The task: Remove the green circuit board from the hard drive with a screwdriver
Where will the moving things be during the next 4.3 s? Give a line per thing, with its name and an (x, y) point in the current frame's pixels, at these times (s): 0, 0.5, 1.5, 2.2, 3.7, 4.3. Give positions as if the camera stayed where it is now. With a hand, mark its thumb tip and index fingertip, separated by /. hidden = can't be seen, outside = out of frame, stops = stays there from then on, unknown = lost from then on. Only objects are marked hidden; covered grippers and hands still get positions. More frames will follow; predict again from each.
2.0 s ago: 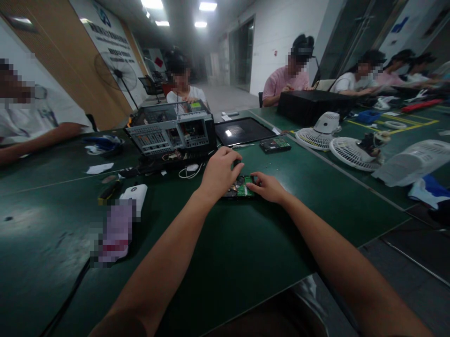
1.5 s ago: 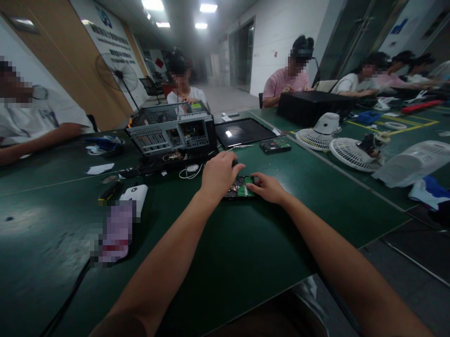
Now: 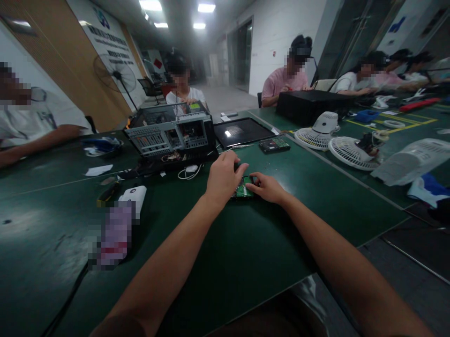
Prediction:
right hand: (248, 185)/(249, 176) (248, 185)/(249, 176) (250, 187)/(246, 181) (248, 186)/(245, 183) (263, 176)/(253, 178) (253, 175)/(250, 186)

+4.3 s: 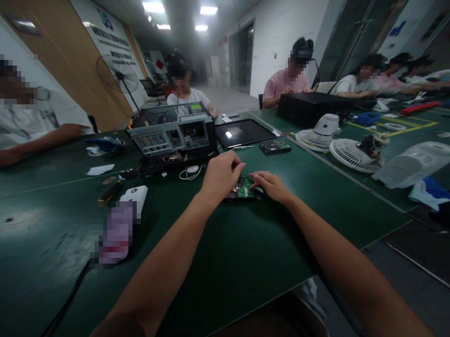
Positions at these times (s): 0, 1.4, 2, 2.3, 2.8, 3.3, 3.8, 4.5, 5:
left hand: (243, 164)/(242, 165) (244, 166)/(241, 163) (238, 163)/(241, 163) (241, 164)/(241, 164) (241, 165)/(240, 162) (241, 164)/(242, 161) (241, 164)/(240, 163) (229, 162)/(230, 159) (232, 161)/(231, 160)
right hand: (254, 176)/(251, 187) (252, 182)/(250, 187) (252, 185)/(251, 185) (252, 185)/(251, 185) (252, 185)/(251, 185) (252, 186)/(251, 185) (250, 200)/(247, 184) (246, 199)/(246, 183) (246, 197)/(247, 180)

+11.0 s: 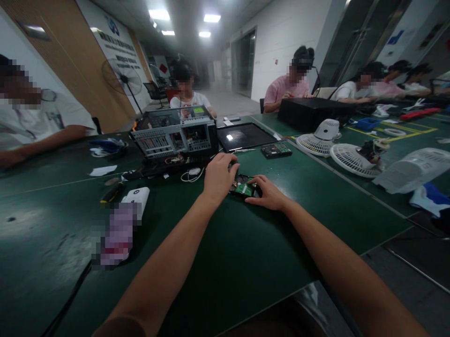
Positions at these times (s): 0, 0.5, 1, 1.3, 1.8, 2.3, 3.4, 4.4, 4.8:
right hand: (248, 200)/(248, 183) (248, 200)/(248, 183) (248, 200)/(248, 183) (248, 200)/(248, 183) (248, 200)/(248, 183) (248, 200)/(248, 183) (248, 199)/(248, 183) (252, 186)/(250, 182) (245, 183)/(242, 180)

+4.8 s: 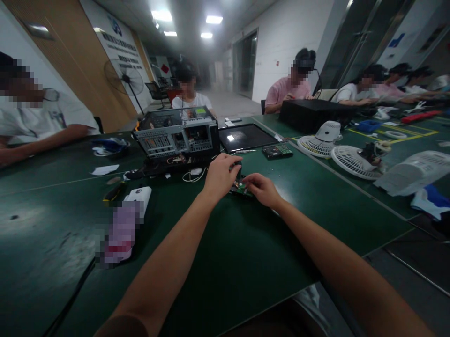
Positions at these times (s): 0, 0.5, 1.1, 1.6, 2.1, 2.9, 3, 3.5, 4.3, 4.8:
right hand: (247, 184)/(244, 181) (238, 183)/(238, 184) (238, 183)/(239, 184) (239, 184)/(239, 183) (239, 184)/(239, 183) (239, 184)/(239, 183) (239, 184)/(239, 183) (238, 184)/(240, 183) (239, 183)/(238, 177) (242, 178)/(239, 174)

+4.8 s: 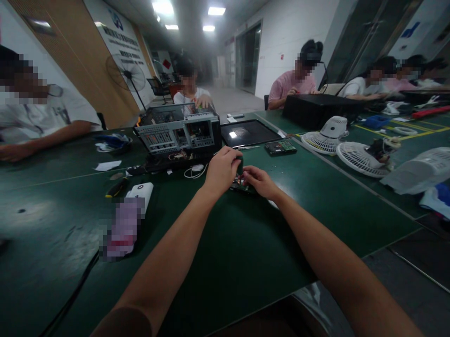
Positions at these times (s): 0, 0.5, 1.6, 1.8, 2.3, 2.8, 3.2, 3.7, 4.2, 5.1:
left hand: (238, 160)/(244, 157) (243, 162)/(246, 159) (241, 161)/(240, 157) (242, 161)/(242, 159) (247, 163)/(246, 161) (235, 157)/(238, 157) (245, 162)/(248, 160) stops
right hand: (243, 174)/(239, 170) (242, 174)/(239, 173) (244, 174)/(241, 171) (242, 176)/(241, 172) (241, 179)/(239, 178) (242, 176)/(238, 170) (242, 177)/(238, 172) (243, 176)/(239, 171) (243, 176)/(238, 171) (240, 179)/(242, 179)

